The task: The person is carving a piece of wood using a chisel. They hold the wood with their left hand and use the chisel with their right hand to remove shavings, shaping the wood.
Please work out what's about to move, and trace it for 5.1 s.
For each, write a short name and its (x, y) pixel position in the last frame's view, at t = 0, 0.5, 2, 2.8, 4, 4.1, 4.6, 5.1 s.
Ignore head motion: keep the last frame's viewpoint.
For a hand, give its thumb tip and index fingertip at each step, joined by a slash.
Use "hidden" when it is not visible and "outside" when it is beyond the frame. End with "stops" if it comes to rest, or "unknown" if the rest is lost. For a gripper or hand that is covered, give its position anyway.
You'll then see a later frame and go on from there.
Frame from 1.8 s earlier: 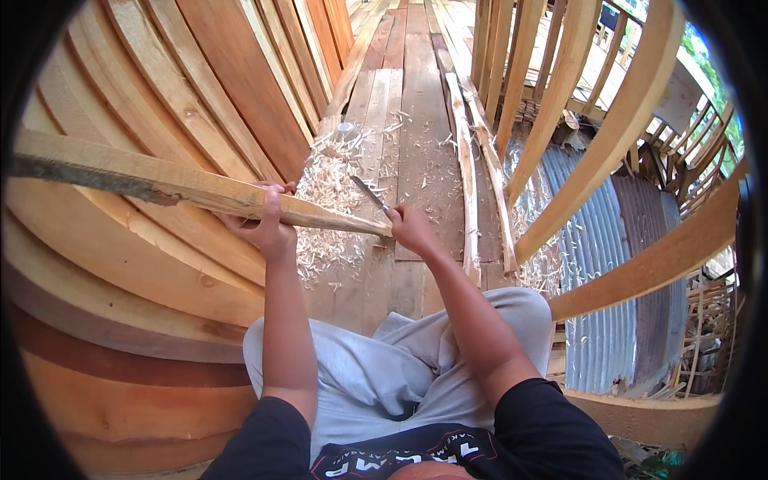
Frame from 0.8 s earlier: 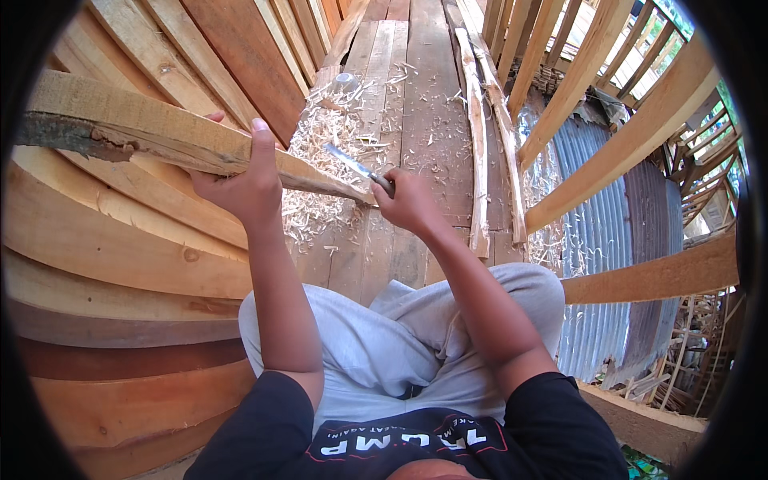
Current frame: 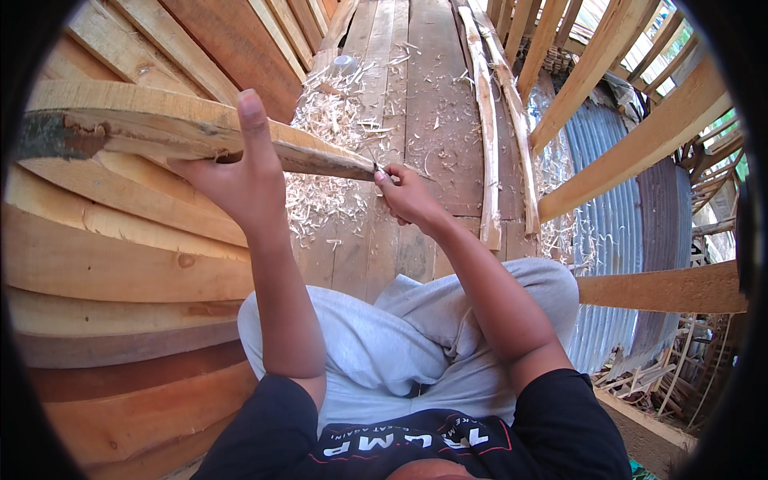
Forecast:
long wooden stick with bark: (222, 132) (219, 167) (229, 166) (210, 167) (205, 173) (204, 170) (215, 171) (214, 178)
metal carving blade with dark handle: (376, 166) hidden (335, 162) (350, 168) (382, 141) (370, 152) (357, 170) (326, 169)
left hand: (245, 95)/(189, 102) (189, 131)/(199, 129) (214, 141)/(212, 120) (266, 152)/(250, 131) (247, 162)/(238, 140) (245, 162)/(240, 138) (255, 170)/(246, 138) (251, 183)/(243, 150)
right hand: (376, 175)/(380, 186) (392, 178)/(394, 214) (364, 168)/(371, 196) (376, 171)/(383, 199) (401, 151)/(410, 177) (373, 150)/(387, 184) (376, 164)/(384, 191) (368, 172)/(373, 197)

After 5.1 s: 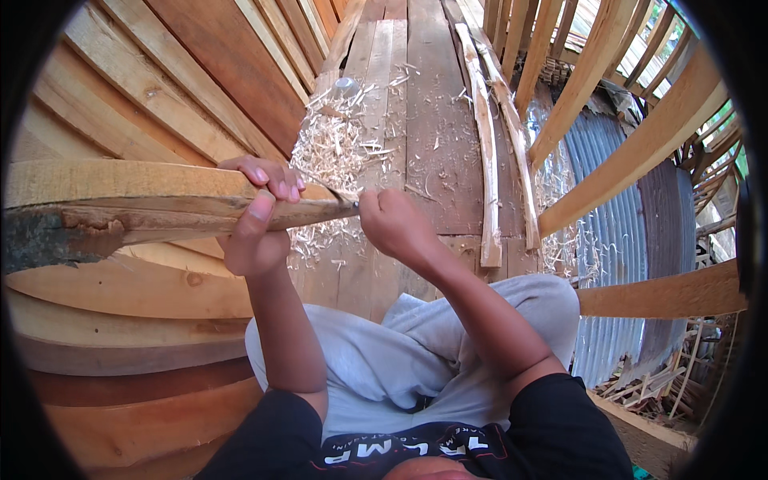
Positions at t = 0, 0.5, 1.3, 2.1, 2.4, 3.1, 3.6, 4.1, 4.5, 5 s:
metal carving blade with dark handle: (332, 191) (363, 193) (370, 190) (364, 184) (358, 191) (393, 163) (365, 188) (364, 147) (365, 189) (362, 186)
left hand: (262, 207)/(254, 175) (275, 203)/(271, 166) (276, 223)/(270, 187) (254, 192)/(250, 169) unknown
right hand: (373, 194)/(378, 217) (391, 192)/(392, 215) (397, 192)/(404, 219) (390, 189)/(394, 208) (386, 190)/(391, 214) (420, 169)/(423, 186) (390, 185)/(397, 203) (403, 170)/(400, 195) (388, 184)/(391, 211) (392, 185)/(396, 205)

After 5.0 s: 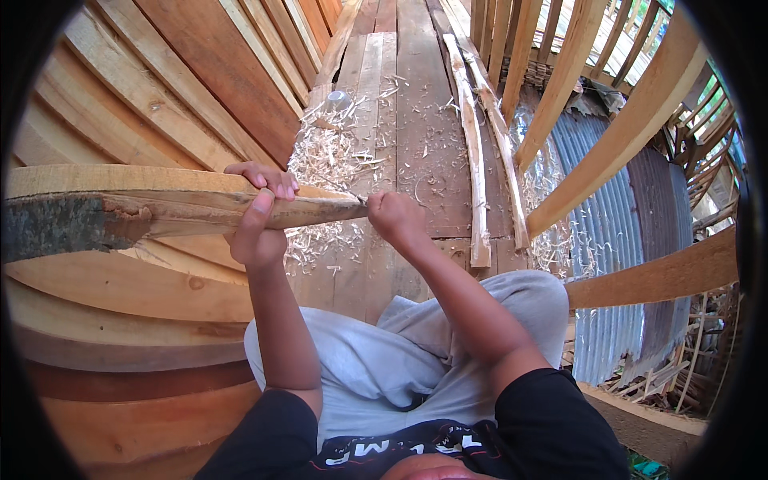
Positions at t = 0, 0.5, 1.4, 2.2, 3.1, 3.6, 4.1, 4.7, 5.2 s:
long wooden stick with bark: (228, 202) (224, 206) (226, 200) (244, 204) (227, 199) (229, 208) (234, 200) (223, 200) (216, 210)
metal carving blade with dark handle: (350, 194) (353, 193) (362, 194) (369, 194) (356, 193) (324, 196) (370, 195) (369, 195) (360, 203)
left hand: (263, 202)/(254, 181) (256, 207)/(250, 184) (263, 205)/(257, 182) (276, 210)/(268, 185) (248, 190)/(241, 172) (251, 203)/(248, 180) (260, 201)/(254, 177) (251, 199)/(246, 180) (238, 200)/(230, 182)
right hand: (378, 192)/(384, 211) (389, 186)/(397, 203) (376, 195)/(382, 215) (382, 198)/(387, 219) (378, 198)/(380, 219) (371, 197)/(377, 218) (384, 202)/(390, 218) (390, 200)/(395, 216) (380, 205)/(387, 221)

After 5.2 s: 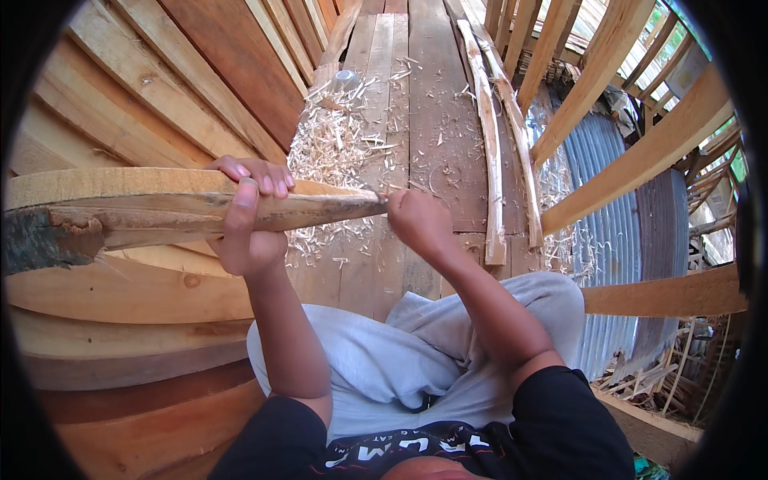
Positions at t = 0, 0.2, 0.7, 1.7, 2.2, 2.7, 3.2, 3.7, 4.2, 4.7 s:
long wooden stick with bark: (218, 204) (224, 199) (211, 197) (232, 194) (225, 204) (242, 203) (233, 204) stops
metal carving blade with dark handle: (376, 192) (385, 191) (377, 187) (388, 198) (364, 197) (390, 200) (399, 187) (388, 189) (410, 165) (407, 138)
left hand: (247, 192)/(238, 168) (247, 191)/(242, 168) (232, 186)/(231, 169) (229, 189)/(230, 161) (225, 204)/(228, 171) (236, 201)/(237, 169) (237, 206)/(240, 171) (221, 206)/(226, 173) (229, 211)/(231, 176) (244, 216)/(245, 179)
right hand: (399, 195)/(404, 212) (402, 193)/(404, 215) (413, 184)/(422, 203) (409, 201)/(414, 217) (391, 197)/(395, 219) (412, 198)/(414, 213) (416, 186)/(423, 200) (403, 198)/(415, 214) (420, 169)/(426, 198) (407, 165)/(410, 174)

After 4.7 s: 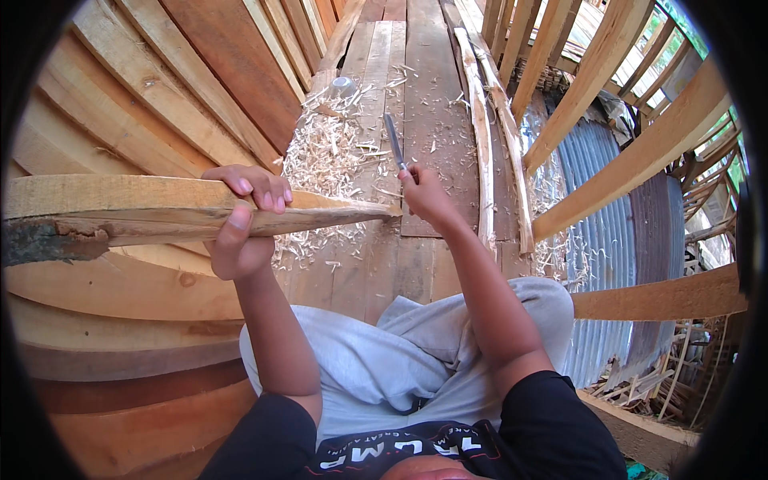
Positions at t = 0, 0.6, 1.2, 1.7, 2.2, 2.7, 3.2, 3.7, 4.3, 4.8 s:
long wooden stick with bark: (226, 210) (213, 182) (225, 201) (230, 207) (225, 209) (233, 206) (235, 206) (239, 200) (229, 203) (220, 208)
metal carving blade with dark handle: (396, 146) (380, 194) (391, 200) (390, 206) (341, 199) (360, 201) (371, 205) (391, 209) (331, 191) (314, 200)
left hand: (236, 218)/(238, 184) (234, 183)/(213, 138) (232, 167)/(215, 173) (235, 169)/(219, 177) (211, 169)/(204, 176) (216, 167)/(207, 177) (214, 163)/(214, 173) (219, 157)/(219, 166) (215, 161)/(201, 169) (181, 170)/(197, 180)
right hand: (396, 173)/(399, 181) (395, 206)/(391, 235) (399, 211)/(404, 221) (395, 211)/(404, 224) (372, 201)/(374, 220) (381, 208)/(384, 222) (387, 202)/(390, 219) (400, 212)/(406, 220) (364, 201)/(370, 223) (363, 201)/(371, 225)

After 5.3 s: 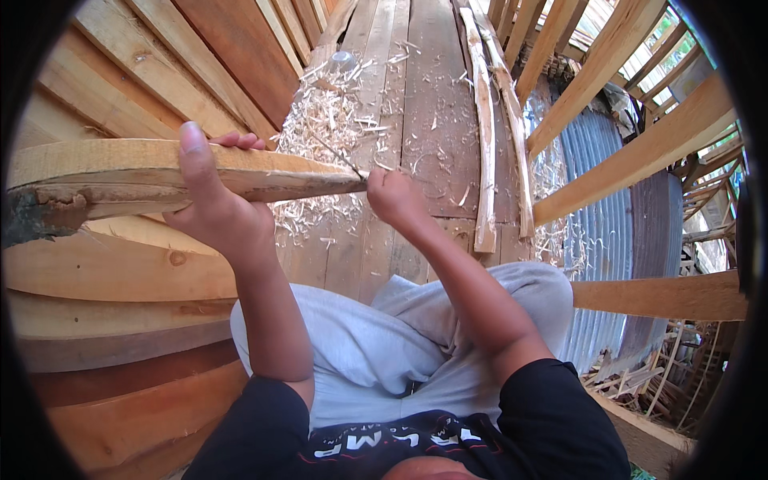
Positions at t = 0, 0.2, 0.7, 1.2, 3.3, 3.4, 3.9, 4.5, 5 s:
long wooden stick with bark: (216, 174) (206, 189) (214, 176) (204, 188) (206, 184) (215, 179) stops
metal carving blade with dark handle: (348, 163) (314, 169) (363, 172) (317, 172) (356, 175) (379, 175) (383, 177) (389, 179) (348, 167)
left hand: (189, 132)/(195, 146) (177, 143)/(191, 155) (182, 140)/(200, 152) (174, 147)/(183, 157) (183, 149)/(199, 154) (187, 144)/(205, 149) (178, 150)/(200, 154) (173, 143)/(197, 152) (172, 143)/(185, 157)
right hand: (379, 171)/(381, 194) (366, 175)/(373, 201) (381, 174)/(384, 198) (370, 177)/(374, 200) (379, 171)/(382, 195) (398, 167)/(402, 188) (399, 161)/(407, 179) (387, 185)/(388, 210) (384, 182)/(382, 207)

